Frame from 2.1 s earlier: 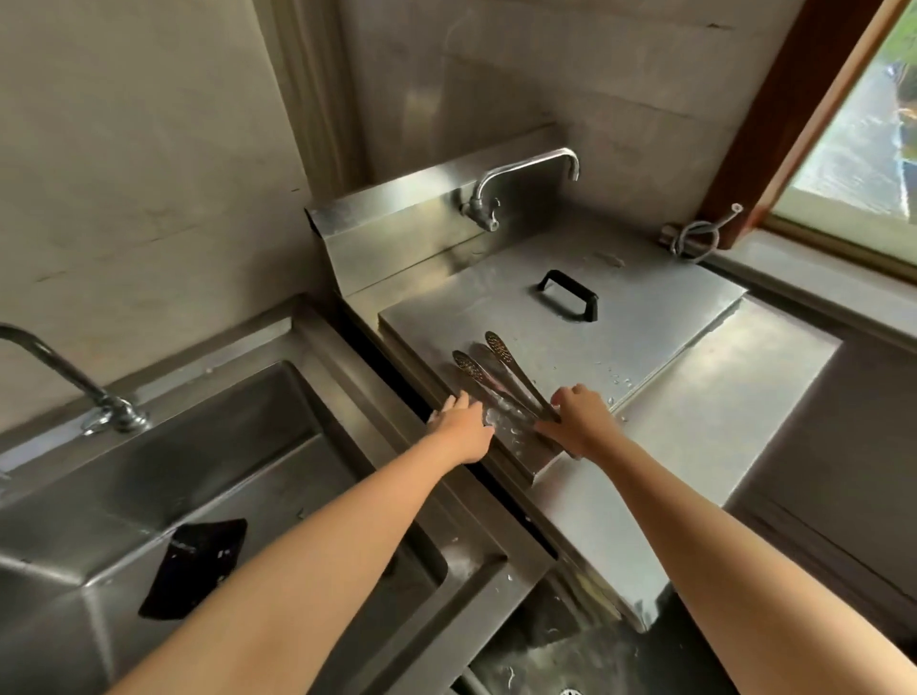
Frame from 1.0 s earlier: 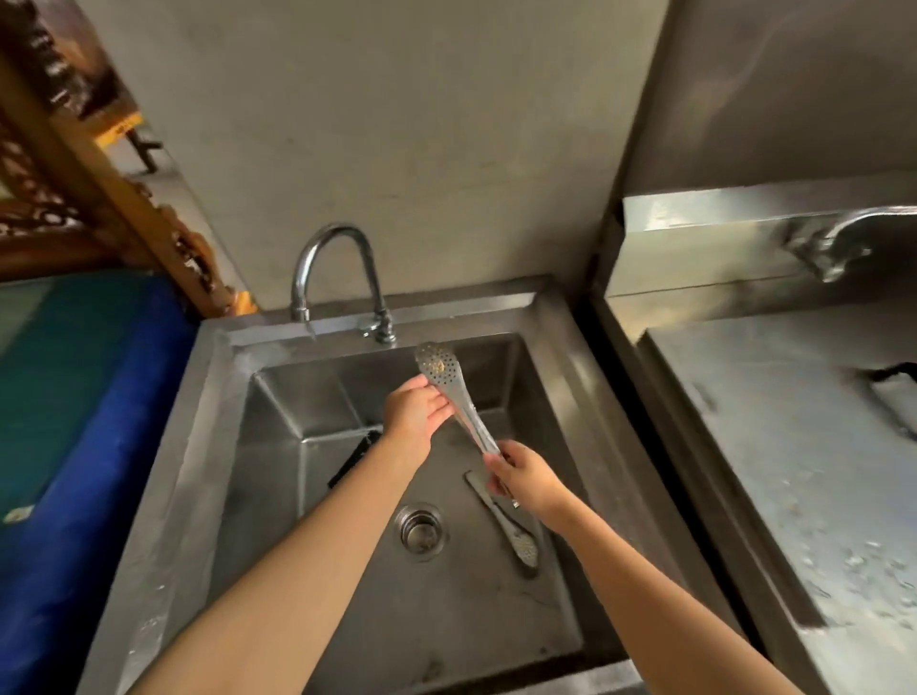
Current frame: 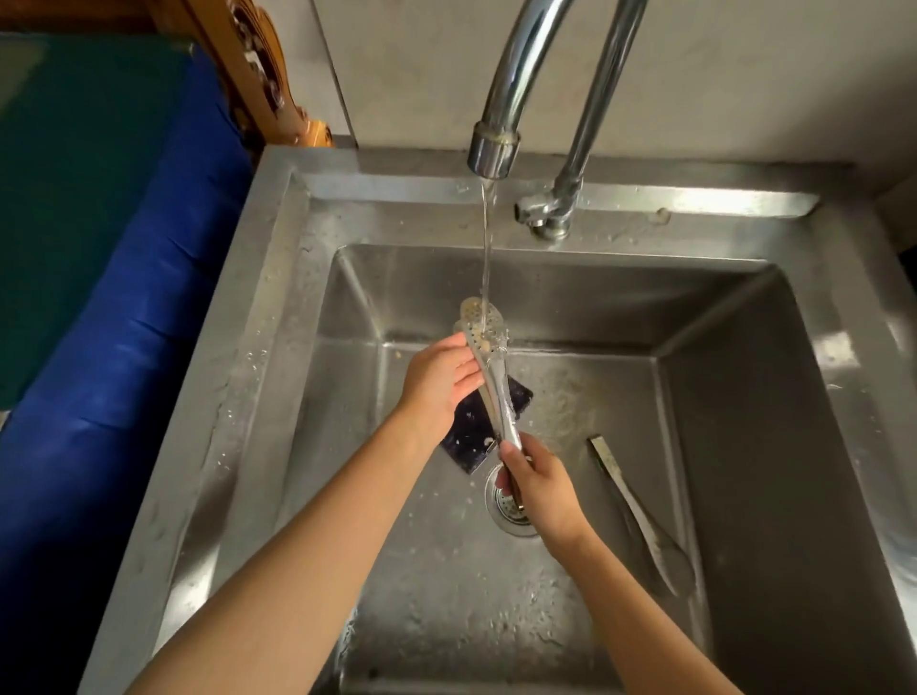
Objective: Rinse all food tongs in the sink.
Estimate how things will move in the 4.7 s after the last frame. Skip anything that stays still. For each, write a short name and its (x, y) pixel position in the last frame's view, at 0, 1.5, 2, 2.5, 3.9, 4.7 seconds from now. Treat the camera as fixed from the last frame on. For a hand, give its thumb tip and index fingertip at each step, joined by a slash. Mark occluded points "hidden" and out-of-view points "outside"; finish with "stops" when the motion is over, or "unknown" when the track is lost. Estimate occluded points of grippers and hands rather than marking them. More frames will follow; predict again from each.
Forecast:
perforated steel food tongs: (496, 384) (509, 390) (505, 402) (480, 388) (497, 284) (479, 385)
left hand: (472, 356)/(477, 333) (489, 372)/(486, 349) (482, 343)/(490, 341) (415, 304)/(441, 313) (460, 227)/(486, 249) (460, 226)/(496, 268)
right hand: (503, 442)/(500, 461) (506, 405)/(489, 385) (525, 474)/(502, 466) (510, 405)/(492, 437) (492, 276)/(516, 283) (479, 234)/(490, 259)

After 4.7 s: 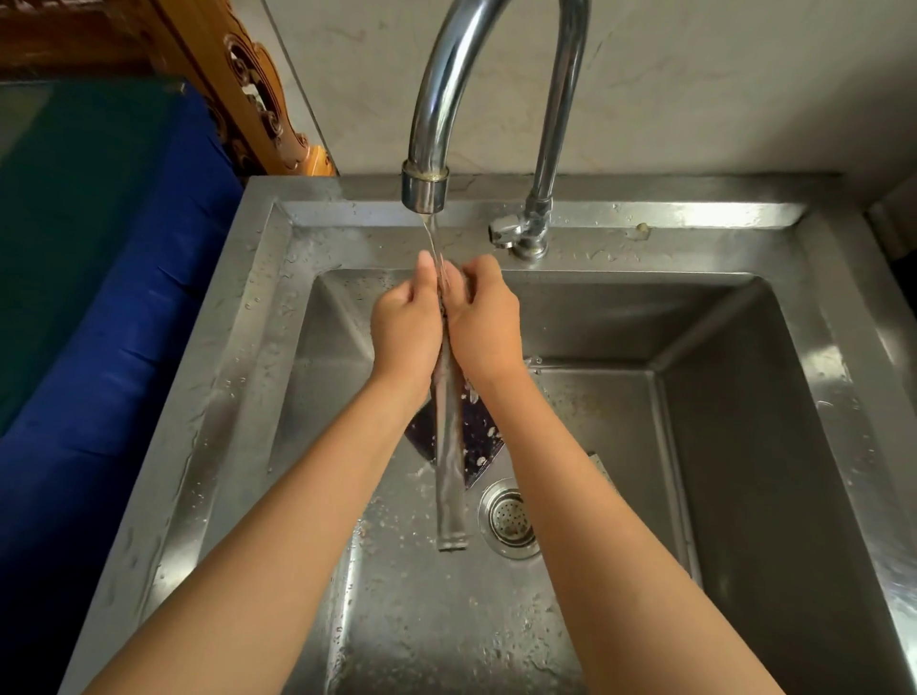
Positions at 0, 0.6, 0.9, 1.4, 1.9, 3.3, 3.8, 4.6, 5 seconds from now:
perforated steel food tongs: (449, 408) (465, 430) (475, 417) (439, 409) (438, 376) (459, 365) (465, 351) (472, 379) (446, 354)
left hand: (425, 250)/(462, 291) (436, 271)/(461, 293) (439, 308)/(459, 316) (422, 257)/(452, 296) (410, 222)/(429, 272) (444, 282)/(449, 284) (442, 250)/(463, 264) (477, 342)/(497, 350) (453, 305)/(471, 329)
right hand: (444, 258)/(456, 282) (449, 272)/(450, 308) (459, 269)/(454, 308) (444, 287)/(447, 332) (441, 293)/(442, 339) (457, 391)/(464, 424) (456, 383)/(469, 409) (466, 387)/(467, 400) (536, 446)/(513, 457)

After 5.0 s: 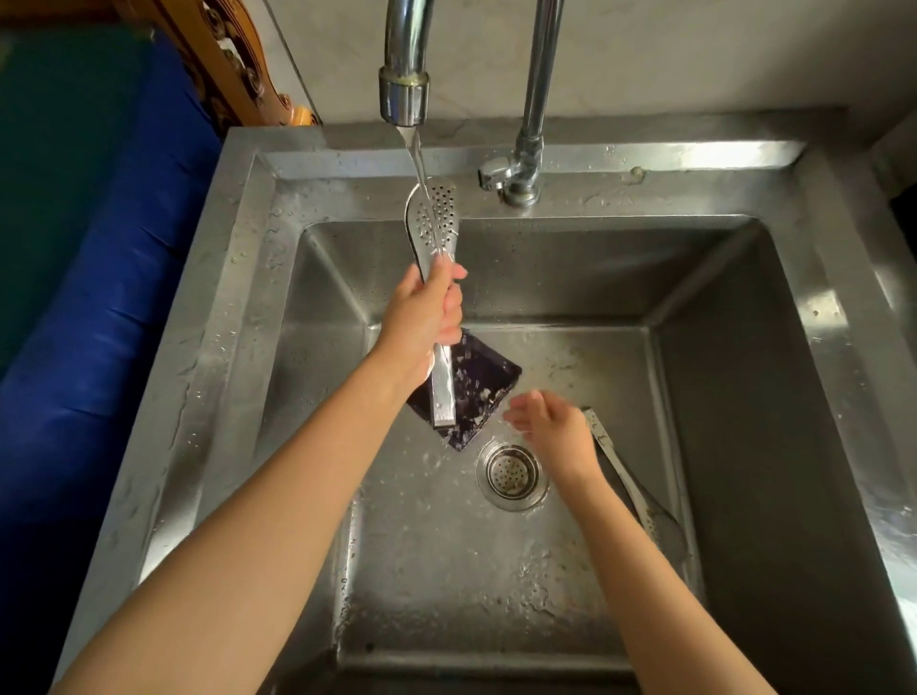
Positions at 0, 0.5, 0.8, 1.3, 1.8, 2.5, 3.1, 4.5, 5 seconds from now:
perforated steel food tongs: (437, 301) (449, 361) (455, 373) (462, 359) (459, 355) (453, 363) (439, 384) (450, 379) (450, 369)
perforated steel food tongs: (635, 490) (620, 465) (614, 459) (580, 385) (531, 301) (471, 322) (452, 358) (462, 375) (458, 361)
left hand: (443, 250)/(462, 275) (445, 295)/(464, 334) (458, 318)/(471, 342) (483, 319)/(488, 331) (472, 315)/(473, 326) (433, 301)/(467, 305) (477, 335)/(473, 327) (434, 250)/(459, 243) (436, 253)/(457, 238)
right hand: (530, 395)/(507, 407) (600, 462)/(617, 446) (602, 451)/(615, 446) (579, 368)/(574, 373) (533, 293)/(515, 276) (476, 358)/(471, 330) (497, 316)/(483, 311) (447, 266)/(441, 278) (454, 246)/(462, 215)

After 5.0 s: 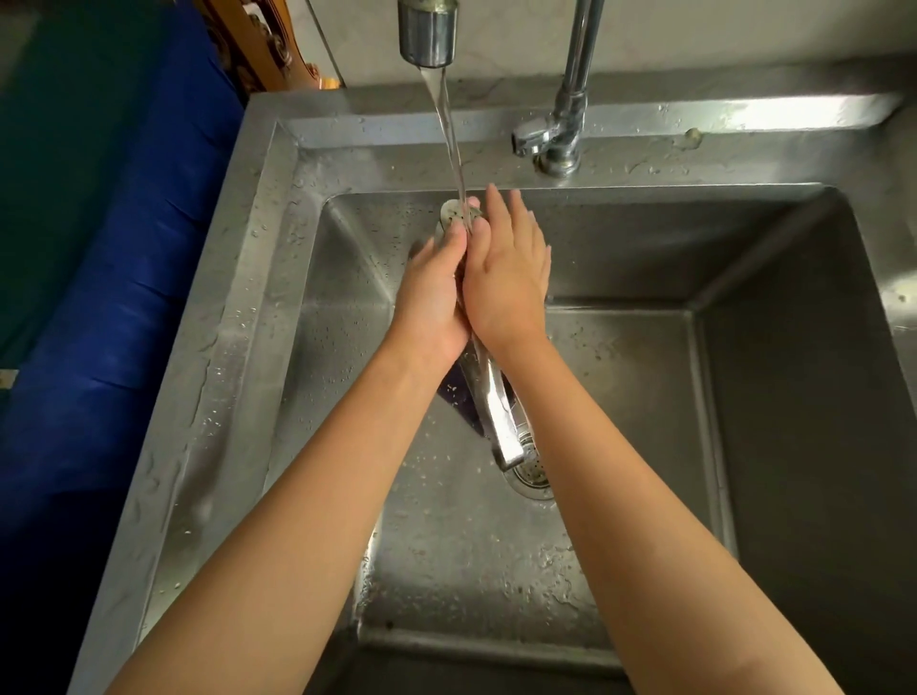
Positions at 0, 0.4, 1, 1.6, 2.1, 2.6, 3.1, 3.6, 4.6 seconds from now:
perforated steel food tongs: (476, 351) (483, 327) (499, 313) (481, 330) (493, 317) (514, 319) (515, 327) (506, 333) (499, 372)
perforated steel food tongs: (484, 344) (506, 319) (515, 310) (494, 327) (504, 317) (526, 320) (524, 327) (514, 333) (508, 372)
left hand: (463, 224)/(487, 208) (470, 182)/(474, 202) (475, 161)/(506, 208) (441, 263)/(390, 221) (491, 224)/(443, 190) (464, 189)/(498, 231) (516, 262)/(522, 252) (511, 293)/(530, 301) (506, 330)/(514, 340)
right hand: (483, 217)/(492, 183) (464, 289)/(506, 236) (480, 360)/(479, 360) (497, 337)/(488, 354) (508, 357)/(527, 307) (507, 371)/(530, 314) (503, 352)/(503, 355) (495, 348)/(493, 364) (485, 369)/(489, 396)

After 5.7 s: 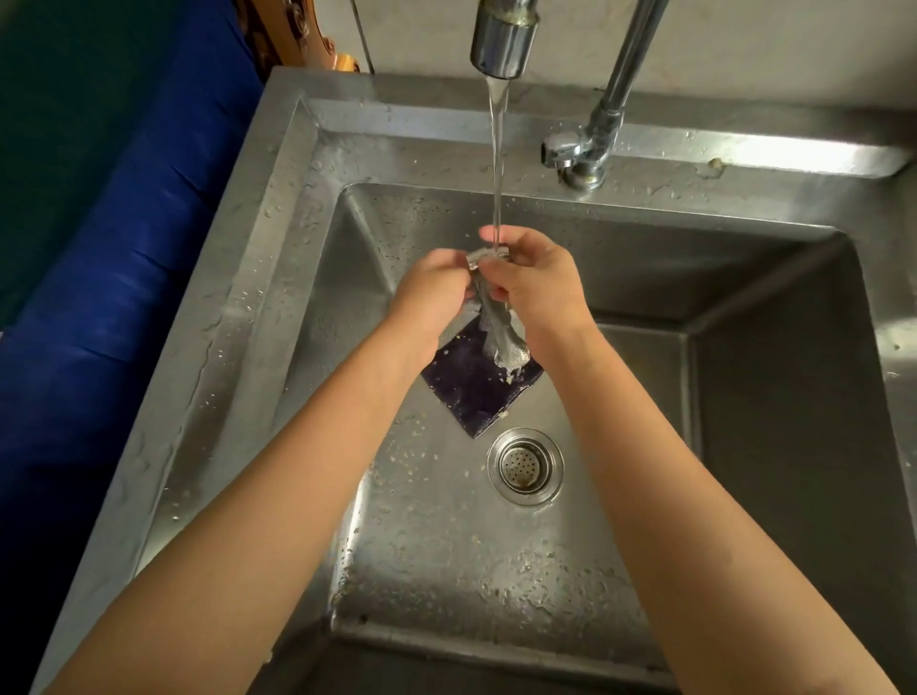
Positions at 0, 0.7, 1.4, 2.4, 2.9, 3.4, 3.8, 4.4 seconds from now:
perforated steel food tongs: (490, 298) (500, 300) (484, 298) (501, 377) (480, 356) (491, 293) (496, 288) (493, 280)
perforated steel food tongs: (497, 304) (508, 304) (494, 298) (514, 374) (492, 353) (501, 289) (505, 281) (506, 267)
left hand: (473, 272)/(485, 260) (500, 282)/(503, 247) (462, 301)/(518, 338) (517, 366)/(533, 382) (498, 346)/(502, 381) (497, 277)/(514, 317) (518, 297)/(526, 288) (543, 271)/(514, 308)
right hand: (483, 266)/(480, 238) (515, 222)/(489, 223) (495, 248)/(494, 221) (525, 300)/(516, 317) (535, 220)/(504, 274) (486, 386)/(469, 382) (480, 390)/(486, 395) (472, 362)/(491, 370)

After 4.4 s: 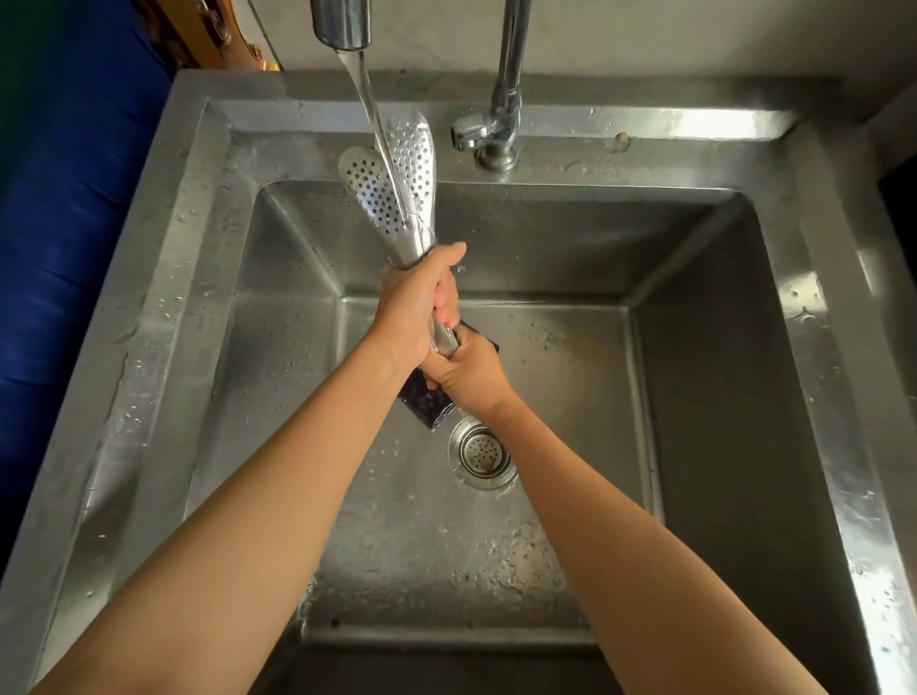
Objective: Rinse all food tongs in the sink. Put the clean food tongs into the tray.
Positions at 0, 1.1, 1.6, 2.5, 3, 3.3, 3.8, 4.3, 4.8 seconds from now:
perforated steel food tongs: (415, 265) (420, 326) (405, 237) (416, 343) (411, 456) (416, 461) (397, 495) (361, 486) outside
perforated steel food tongs: (427, 251) (431, 312) (417, 221) (421, 325) (422, 455) (431, 455) (406, 504) (355, 517) (434, 525)
left hand: (463, 252)/(435, 289) (460, 331)/(431, 352) (444, 195)/(434, 219) (447, 315)/(432, 342) (436, 424)/(431, 453) (442, 437)/(448, 453) (407, 482)/(422, 479) (390, 488)/(410, 462) outside
right hand: (407, 349)/(426, 355) (416, 409)/(431, 403) (497, 185)/(493, 132) (486, 261)/(474, 173) (428, 493)/(434, 505) (437, 484)/(436, 519) (412, 532)/(404, 578) (396, 545)/(396, 661) (526, 580)/(564, 580)

